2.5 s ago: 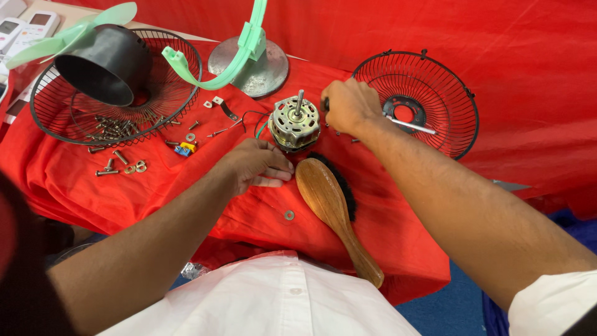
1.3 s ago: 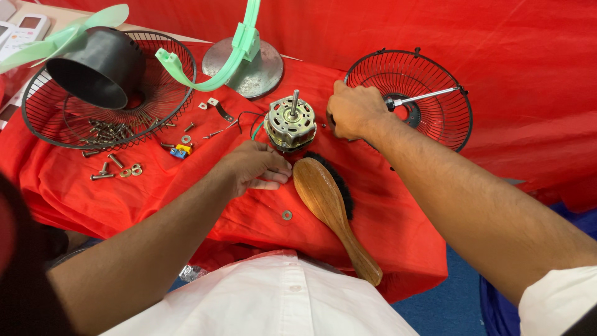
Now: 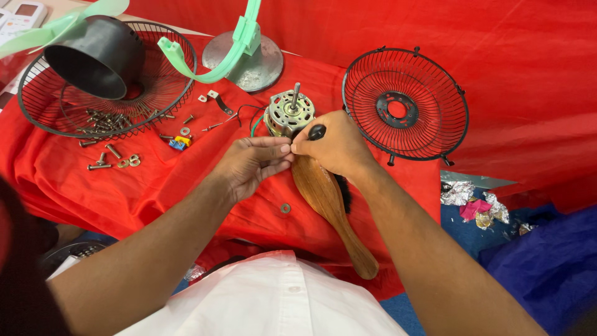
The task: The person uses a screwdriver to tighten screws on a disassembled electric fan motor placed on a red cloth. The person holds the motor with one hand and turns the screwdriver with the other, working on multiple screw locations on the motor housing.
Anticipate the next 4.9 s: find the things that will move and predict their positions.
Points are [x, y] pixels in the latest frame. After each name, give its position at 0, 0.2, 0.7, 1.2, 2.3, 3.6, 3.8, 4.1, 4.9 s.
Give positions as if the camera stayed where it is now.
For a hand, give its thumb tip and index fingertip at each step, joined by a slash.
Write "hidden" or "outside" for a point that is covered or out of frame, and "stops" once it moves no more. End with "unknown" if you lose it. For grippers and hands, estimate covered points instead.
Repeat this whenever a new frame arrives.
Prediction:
black-handled screwdriver: [319, 133] [312, 137] [331, 111] [360, 145] [318, 62] [296, 67] stops
left hand: [284, 146]/[289, 142] [281, 148]/[285, 145] [274, 144]/[270, 145] [278, 144]/[264, 142] [284, 114]/[277, 132] [284, 117]/[274, 137] [284, 119]/[278, 137] stops
right hand: [297, 147]/[298, 147] [296, 150]/[295, 149] [305, 118]/[307, 120] [311, 107]/[312, 109] [318, 32]/[333, 16] [284, 48]/outside [294, 43]/outside [276, 46]/outside [286, 45]/outside

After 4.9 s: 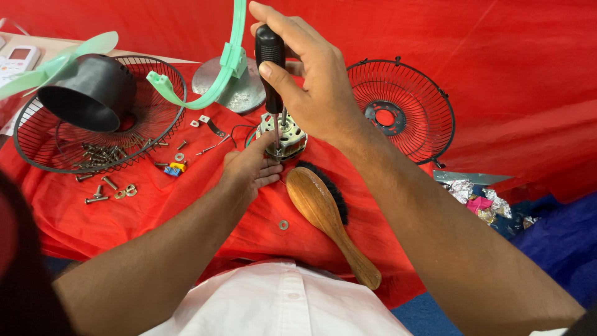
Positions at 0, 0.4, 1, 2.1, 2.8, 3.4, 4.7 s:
right hand: [262, 66]/[259, 13] [263, 60]/[265, 16] [266, 60]/[263, 22] [277, 57]/[278, 11] [262, 62]/[256, 17] [266, 69]/[256, 24] [249, 81]/[250, 34]

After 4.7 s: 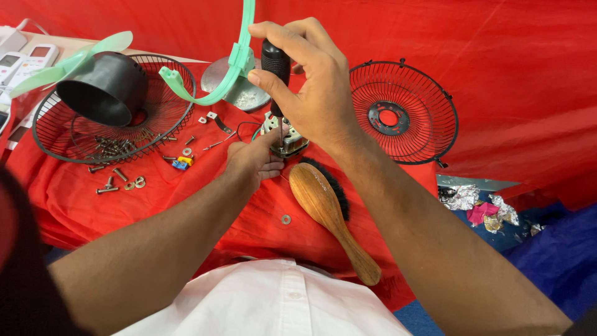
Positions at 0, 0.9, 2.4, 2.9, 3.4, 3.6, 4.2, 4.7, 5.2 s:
black-handled screwdriver: [278, 95] [275, 93] [276, 93] [275, 94] [281, 92] [281, 93] [277, 87] [279, 77] [288, 76]
right hand: [255, 78]/[258, 32] [265, 75]/[249, 20] [265, 70]/[253, 13] [267, 69]/[254, 21] [278, 73]/[265, 20] [272, 75]/[263, 23] [264, 63]/[247, 12] [274, 51]/outside [283, 44]/outside

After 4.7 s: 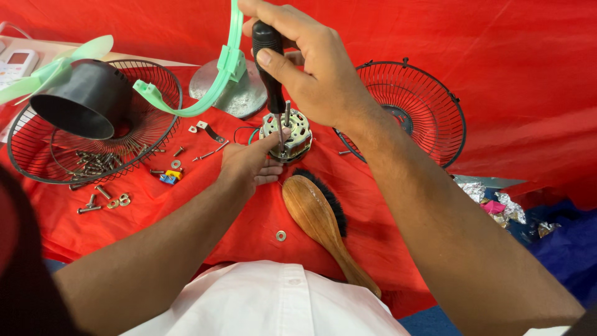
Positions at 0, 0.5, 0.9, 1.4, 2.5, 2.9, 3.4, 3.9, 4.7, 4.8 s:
black-handled screwdriver: [272, 84] [282, 83] [287, 86] [282, 87] [282, 95] [275, 95] [277, 95] [281, 95] stops
right hand: [266, 58]/[243, 1] [275, 51]/[265, 7] [266, 58]/[267, 14] [264, 69]/[271, 24] [258, 73]/[263, 32] [267, 71]/[258, 24] [275, 65]/[265, 22] [280, 67]/[267, 20] [260, 69]/[261, 33] [254, 70]/[264, 35]

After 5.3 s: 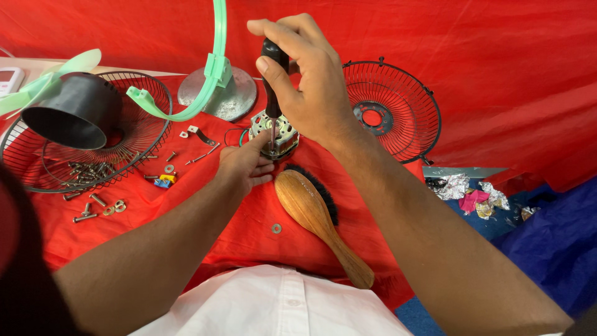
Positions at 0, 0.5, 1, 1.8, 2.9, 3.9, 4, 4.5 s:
right hand: [261, 60]/[253, 26] [266, 62]/[250, 16] [260, 58]/[250, 24] [256, 70]/[252, 30] [259, 75]/[244, 23] [256, 75]/[249, 37] [262, 77]/[253, 36] [267, 86]/[253, 39]

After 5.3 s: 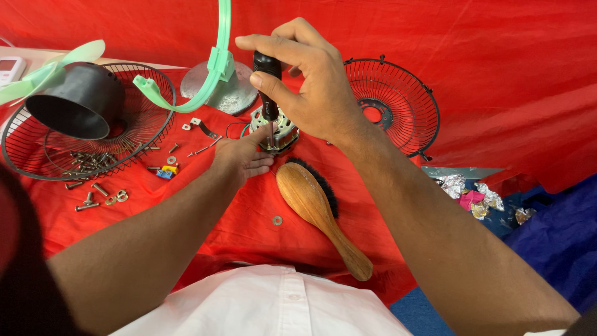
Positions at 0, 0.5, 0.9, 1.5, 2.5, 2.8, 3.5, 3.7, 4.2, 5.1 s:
right hand: [256, 79]/[241, 40] [264, 71]/[245, 25] [268, 71]/[248, 25] [272, 72]/[249, 23] [264, 66]/[244, 21] [267, 53]/[250, 16] [268, 61]/[251, 25] [256, 70]/[252, 37] [255, 71]/[246, 35] [267, 60]/[252, 16]

